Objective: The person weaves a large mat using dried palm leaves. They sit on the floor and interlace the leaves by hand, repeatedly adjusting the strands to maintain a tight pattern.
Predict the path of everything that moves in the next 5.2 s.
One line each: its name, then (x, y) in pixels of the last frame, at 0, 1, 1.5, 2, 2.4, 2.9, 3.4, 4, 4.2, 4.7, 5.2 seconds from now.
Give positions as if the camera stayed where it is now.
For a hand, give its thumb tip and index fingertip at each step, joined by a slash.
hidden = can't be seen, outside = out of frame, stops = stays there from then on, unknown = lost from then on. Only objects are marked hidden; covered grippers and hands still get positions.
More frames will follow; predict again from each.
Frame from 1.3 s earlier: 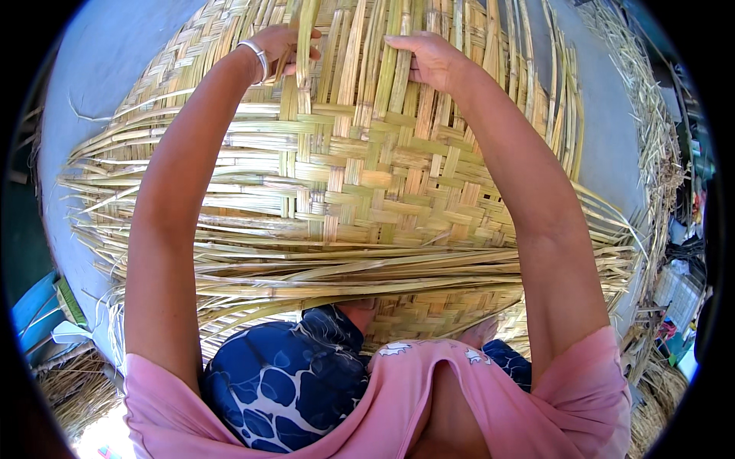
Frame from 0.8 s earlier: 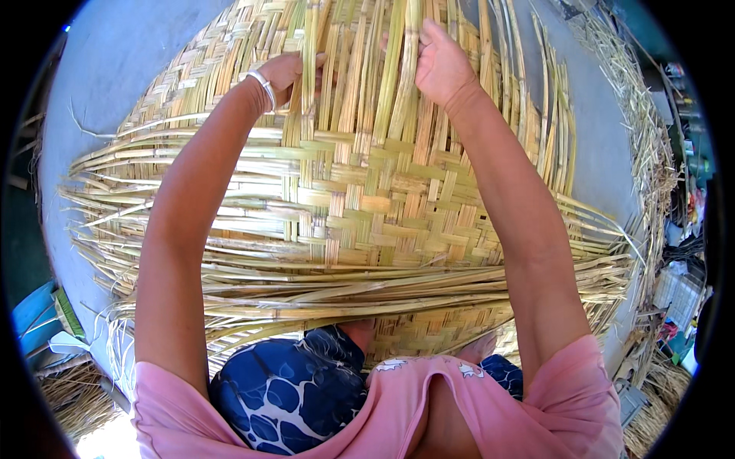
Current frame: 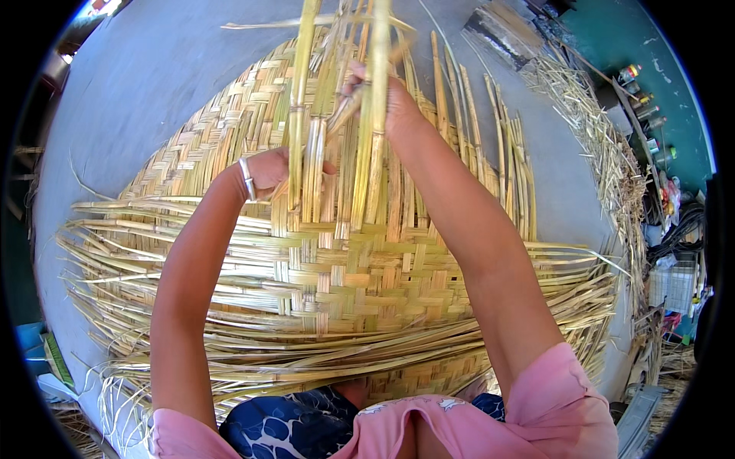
long dried palm leaf strip: (350, 106) (395, 175) (413, 183) (440, 183) (424, 184) (447, 193) (417, 200) (433, 198) (433, 198) (445, 208) (415, 209)
left hand: (318, 176)/(329, 170) (283, 168)/(274, 169) (289, 167)/(276, 172) (276, 177)/(268, 181) (235, 185)/(234, 181) (251, 188)/(244, 191) (274, 197)/(262, 200) (345, 222)/(344, 192) (345, 223)/(343, 196) (347, 228)/(346, 202) (283, 196)/(271, 187)
right hand: (358, 65)/(356, 71) (474, 143)/(453, 153) (497, 195)/(492, 187) (484, 191)/(477, 185) (447, 187)/(437, 188) (453, 189)/(443, 189) (468, 211)/(464, 209) (437, 209)/(429, 209) (402, 215)/(402, 209) (386, 205)/(397, 199) (367, 218)/(362, 206)

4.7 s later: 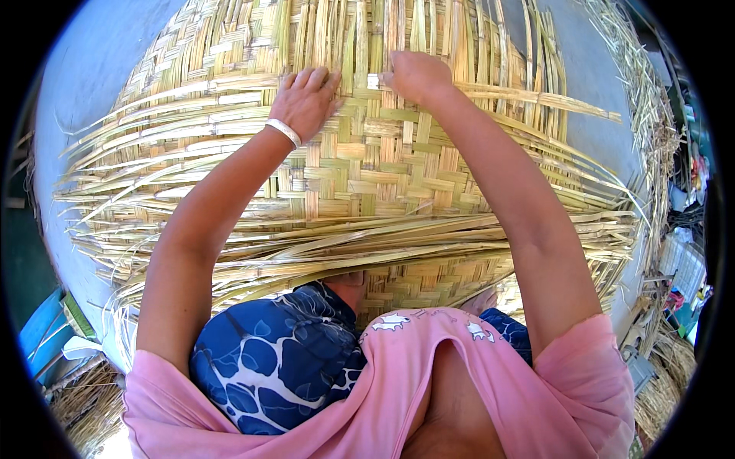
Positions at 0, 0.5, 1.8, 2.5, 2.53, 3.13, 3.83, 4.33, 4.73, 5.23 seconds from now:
long dried palm leaf strip: (457, 88) (421, 84) (419, 81) (435, 83) (435, 83) (435, 83) (504, 90) (522, 101) (528, 106) (528, 92)
left hand: (338, 100)/(336, 73) (263, 73)/(251, 68) (274, 66)/(271, 60) (284, 58)/(281, 52) (283, 59)/(280, 53) (271, 53)/(260, 46) (424, 97)/(415, 77) (421, 94)/(410, 82) (432, 91)/(410, 83) (423, 87)/(408, 82)
right hand: (383, 74)/(398, 69) (359, 87)/(354, 74) (328, 118)/(323, 92) (348, 135)/(335, 111) (347, 135)/(335, 111) (358, 131)/(351, 104) (504, 86)/(499, 90) (505, 91)/(500, 97) (506, 98)/(503, 102) (546, 95)/(536, 97)

